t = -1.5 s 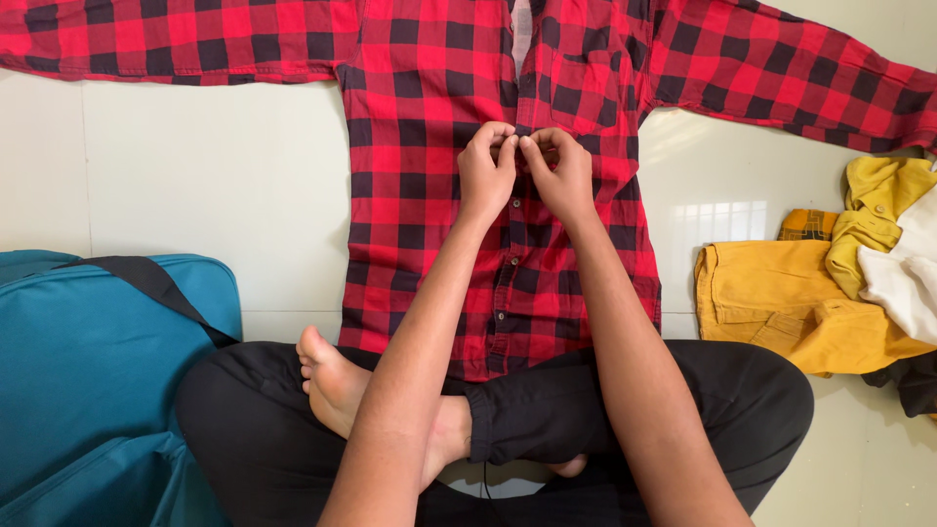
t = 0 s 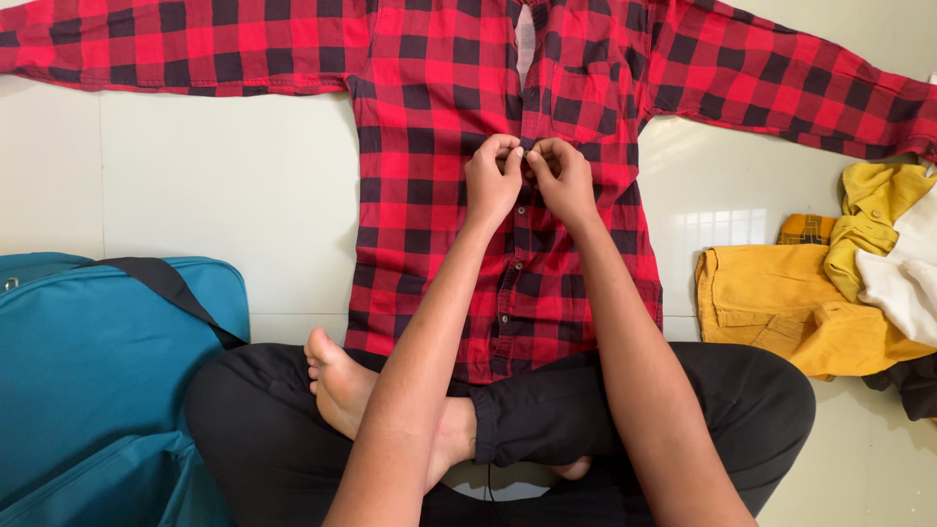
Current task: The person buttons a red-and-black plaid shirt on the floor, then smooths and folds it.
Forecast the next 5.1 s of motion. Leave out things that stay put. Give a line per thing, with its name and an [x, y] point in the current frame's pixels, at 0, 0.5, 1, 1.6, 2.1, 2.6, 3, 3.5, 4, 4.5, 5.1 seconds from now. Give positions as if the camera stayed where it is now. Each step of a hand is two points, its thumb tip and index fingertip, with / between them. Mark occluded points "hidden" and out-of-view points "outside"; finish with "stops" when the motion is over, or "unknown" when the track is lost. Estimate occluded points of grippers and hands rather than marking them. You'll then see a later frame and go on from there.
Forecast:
red-and-black plaid shirt: [505, 151] [506, 136] [508, 141] [508, 141] [510, 140] [516, 156] [512, 159] [506, 169] [507, 248] [516, 258] [516, 258]
left hand: [517, 148]/[515, 142] [527, 150]/[511, 130] [489, 231]/[448, 189] [416, 294]/[346, 259] [409, 343]/[391, 323] [397, 334]/[399, 307] [409, 345]/[388, 314] [336, 407]/[322, 375] outside/[274, 481] [325, 523]/[285, 491] [521, 211]/[504, 196]
right hand: [530, 153]/[532, 156] [533, 150]/[533, 144] [531, 240]/[569, 193] [641, 342]/[685, 310] [631, 309]/[628, 297] [662, 300]/[654, 286] [617, 359]/[619, 343] [700, 395]/[674, 364] [706, 526]/[688, 485] outside [563, 220]/[566, 216]

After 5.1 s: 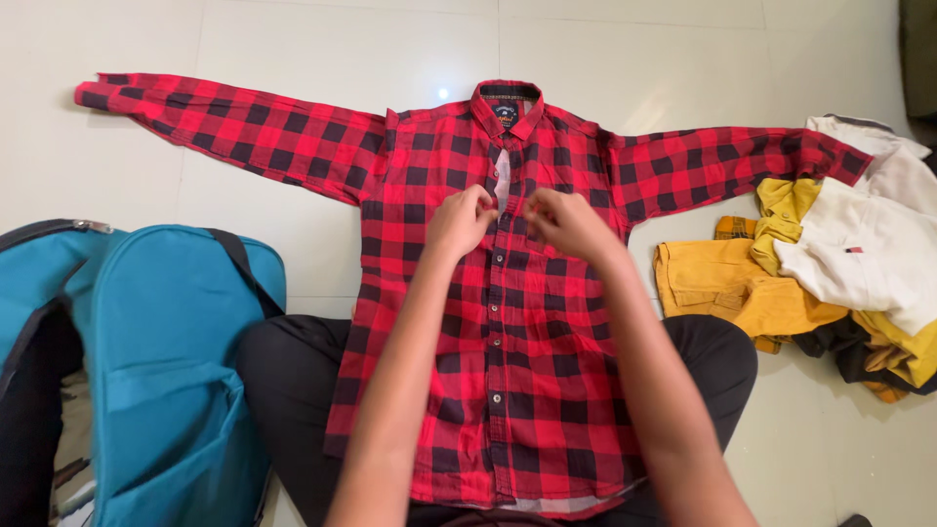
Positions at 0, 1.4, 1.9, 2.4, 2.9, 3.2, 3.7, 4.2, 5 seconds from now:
left hand: [498, 215]/[486, 205] [497, 207]/[503, 203] [493, 200]/[488, 196] [491, 210]/[487, 205] [494, 207]/[491, 203] [494, 207]/[496, 203] [495, 206]/[497, 202] [495, 203]/[497, 198] [503, 195]/[498, 198]
right hand: [528, 216]/[531, 215] [503, 214]/[511, 208] stops

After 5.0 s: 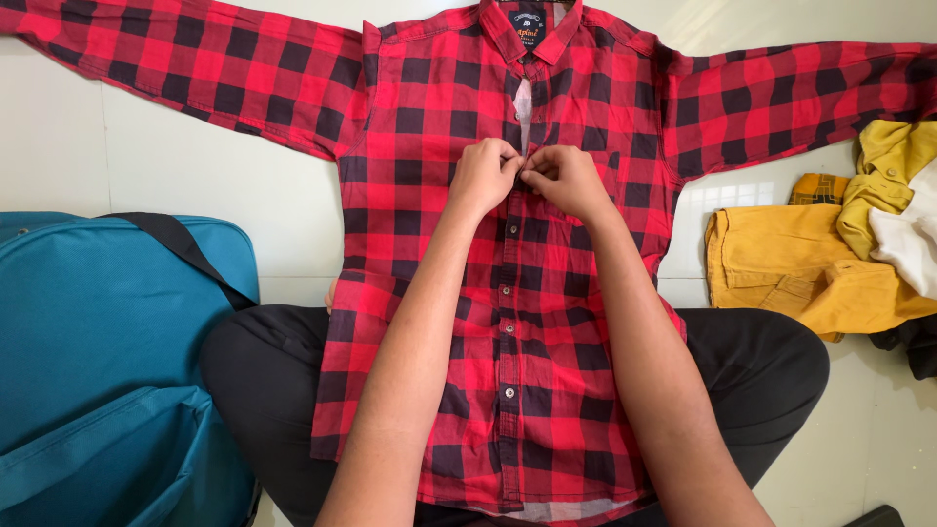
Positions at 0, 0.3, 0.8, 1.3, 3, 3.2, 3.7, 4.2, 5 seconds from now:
left hand: [520, 156]/[515, 159] [526, 163]/[515, 162] [516, 162]/[512, 157] [513, 162]/[509, 155] [513, 169]/[512, 157] [513, 169]/[512, 157] [510, 170]/[513, 158] [510, 171]/[513, 160] [517, 187]/[509, 165]
right hand: [526, 176]/[529, 170] [524, 175]/[529, 169] [523, 178]/[529, 172] [526, 178]/[529, 171] [526, 175]/[530, 173] [525, 175]/[530, 173] [526, 175]/[531, 173] [527, 175]/[531, 173] [531, 148]/[536, 150]

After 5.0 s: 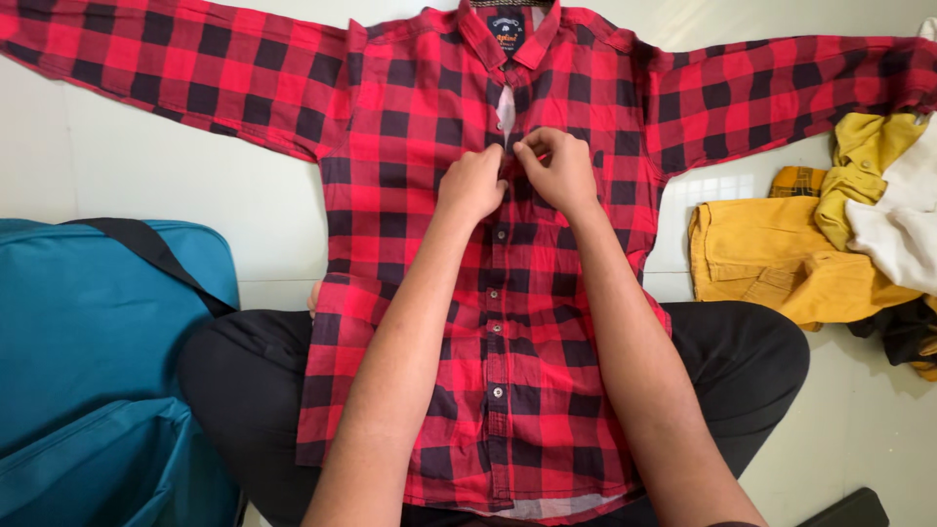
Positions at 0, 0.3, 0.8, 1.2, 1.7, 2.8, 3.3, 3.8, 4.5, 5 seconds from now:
left hand: [504, 184]/[496, 162] [505, 191]/[496, 170] [500, 188]/[499, 173] [500, 182]/[495, 166] [513, 173]/[502, 137] [502, 158]/[500, 132] [498, 143]/[494, 142] [500, 133]/[492, 135] stops
right hand: [517, 145]/[523, 146] [515, 139]/[525, 138] [520, 98]/[515, 62] [540, 60]/[537, 47] [529, 146]/[531, 135] [517, 133]/[524, 133] [514, 139]/[522, 138] [512, 136]/[518, 136] [514, 133]/[517, 129] [516, 131]/[517, 125]

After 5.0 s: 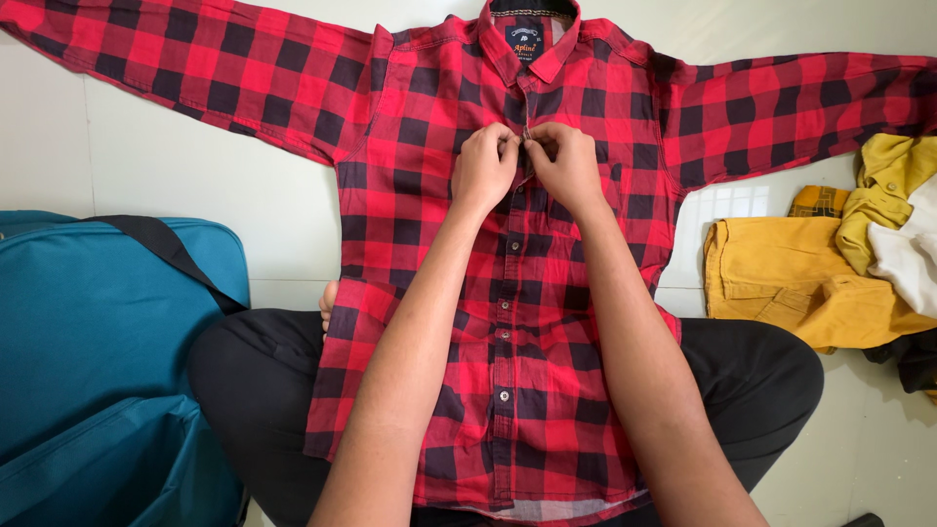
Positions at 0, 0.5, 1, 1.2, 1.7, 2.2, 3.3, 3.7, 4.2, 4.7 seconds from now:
red-and-black plaid shirt: [509, 247] [509, 244] [510, 243] [510, 244] [510, 243] [510, 243] [485, 333] [513, 414] [504, 440] [496, 448]
left hand: [515, 137]/[508, 142] [516, 137]/[512, 138] [523, 130]/[518, 138] [522, 130]/[517, 135] [518, 128]/[513, 135] [519, 129]/[514, 133] [451, 352]/[440, 326] [369, 504]/[300, 476] outside/[257, 511] outside
right hand: [530, 141]/[531, 136] [535, 137]/[534, 133] [527, 142]/[530, 138] [524, 143]/[530, 140] [524, 140]/[530, 138] [527, 140]/[532, 140] [608, 372]/[618, 366] outside/[708, 514] outside/[693, 514] outside

